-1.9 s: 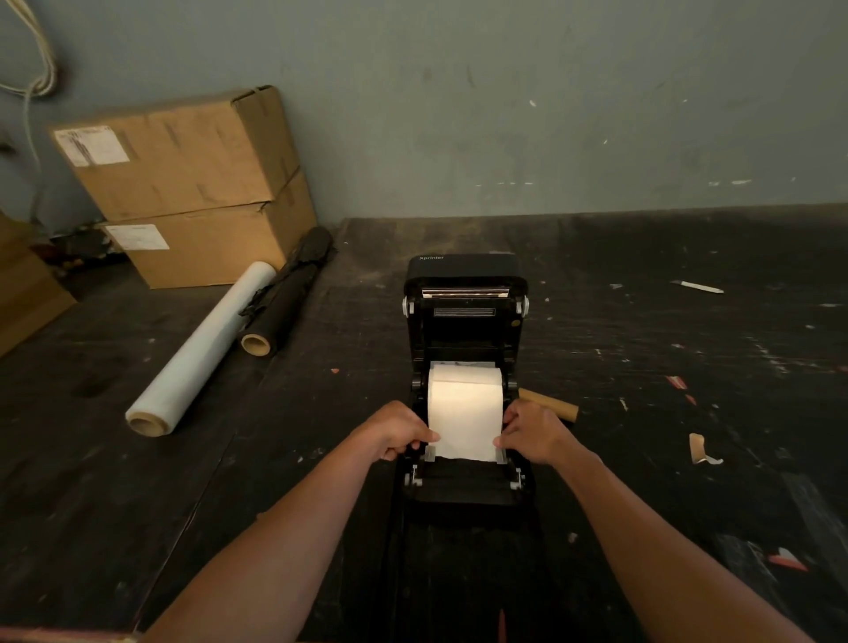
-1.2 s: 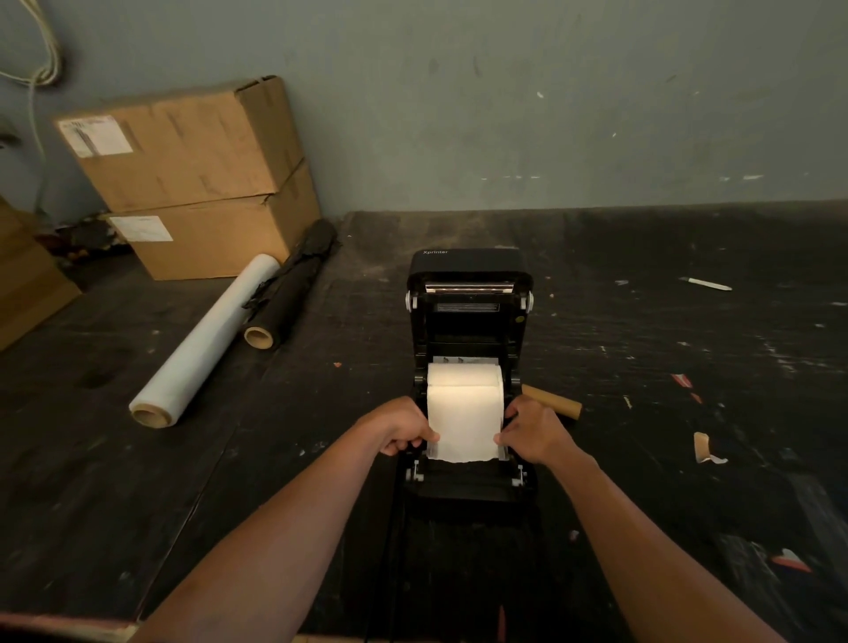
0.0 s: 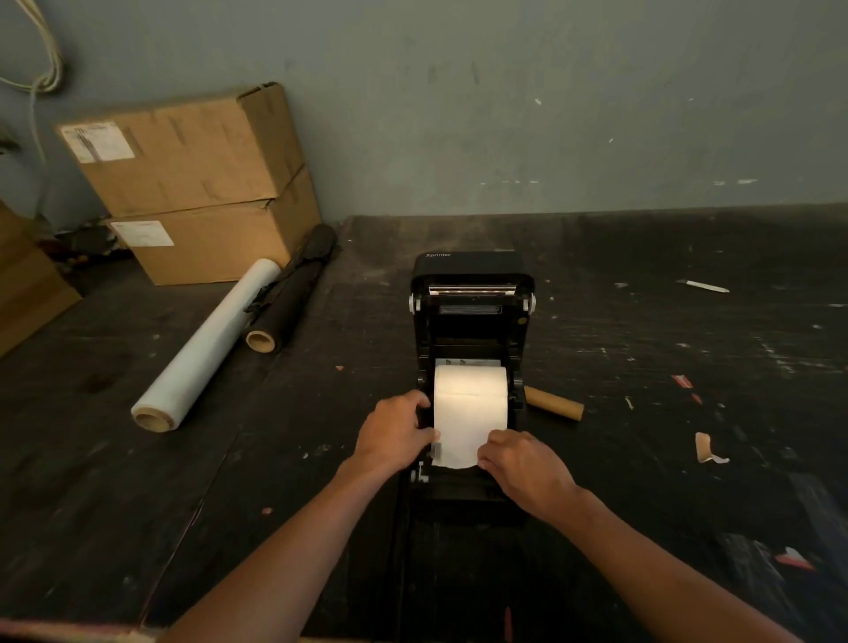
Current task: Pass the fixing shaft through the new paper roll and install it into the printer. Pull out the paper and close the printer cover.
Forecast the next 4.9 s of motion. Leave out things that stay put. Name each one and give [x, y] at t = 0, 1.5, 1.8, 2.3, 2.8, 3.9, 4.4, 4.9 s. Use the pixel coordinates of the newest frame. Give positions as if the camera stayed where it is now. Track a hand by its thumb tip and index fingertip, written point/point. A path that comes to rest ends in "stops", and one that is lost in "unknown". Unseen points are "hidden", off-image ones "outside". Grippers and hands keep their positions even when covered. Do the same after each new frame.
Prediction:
white label paper roll: [470, 414] [470, 431] [471, 444] [472, 454] [471, 462] stops
black printer cover: [472, 297] [472, 297] [472, 297] [472, 297] [472, 297] [479, 355] [484, 338] [482, 359]
left hand: [438, 432]/[431, 404] [438, 496]/[445, 502] [441, 523]/[445, 534] [447, 550]/[446, 539] [423, 251]/[404, 242] [428, 368]/[408, 337] [430, 345]/[406, 306] [430, 371]/[409, 326]
right hand: [478, 458]/[474, 458] [491, 505]/[482, 498] [493, 527]/[485, 523] [494, 558]/[493, 563] [533, 274]/[534, 256] [525, 368]/[546, 346] [520, 347]/[535, 332] [521, 380]/[540, 350]

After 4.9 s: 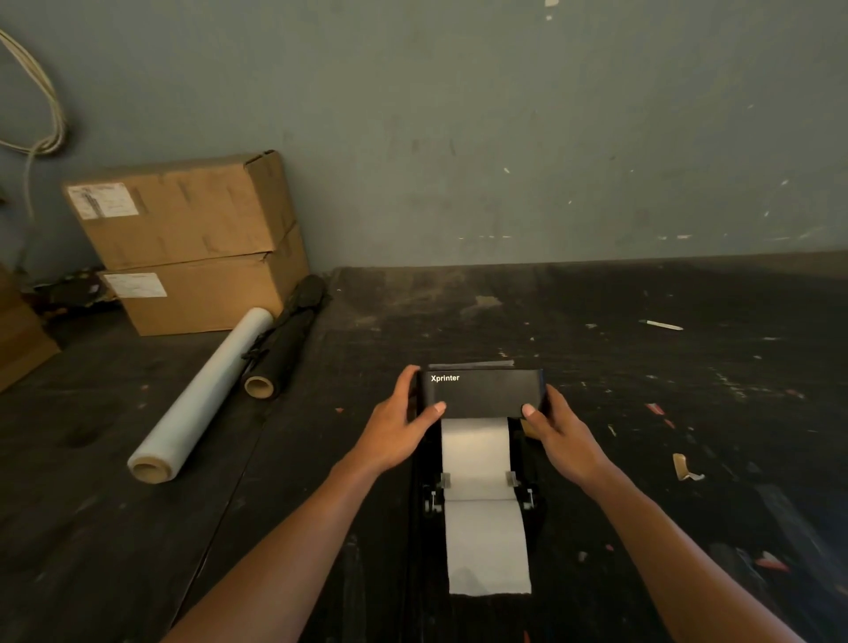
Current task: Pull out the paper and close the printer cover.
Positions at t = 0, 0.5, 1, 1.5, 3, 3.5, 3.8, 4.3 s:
black printer cover: [482, 391] [478, 352] [476, 340] [475, 338] [475, 334] [475, 342] [478, 386] [475, 438]
left hand: [442, 401]/[419, 362] [438, 343]/[415, 326] [435, 321]/[415, 315] [435, 321]/[426, 311] [434, 315]/[425, 308] [439, 334]/[417, 315] [444, 402]/[430, 360] [460, 500]/[443, 430]
right hand: [524, 406]/[536, 379] [526, 399]/[528, 394] [438, 425]/[433, 403] [422, 413]/[424, 392] [436, 419]/[431, 410] [485, 402]/[473, 403] [533, 364]/[543, 361] [518, 444]/[541, 420]

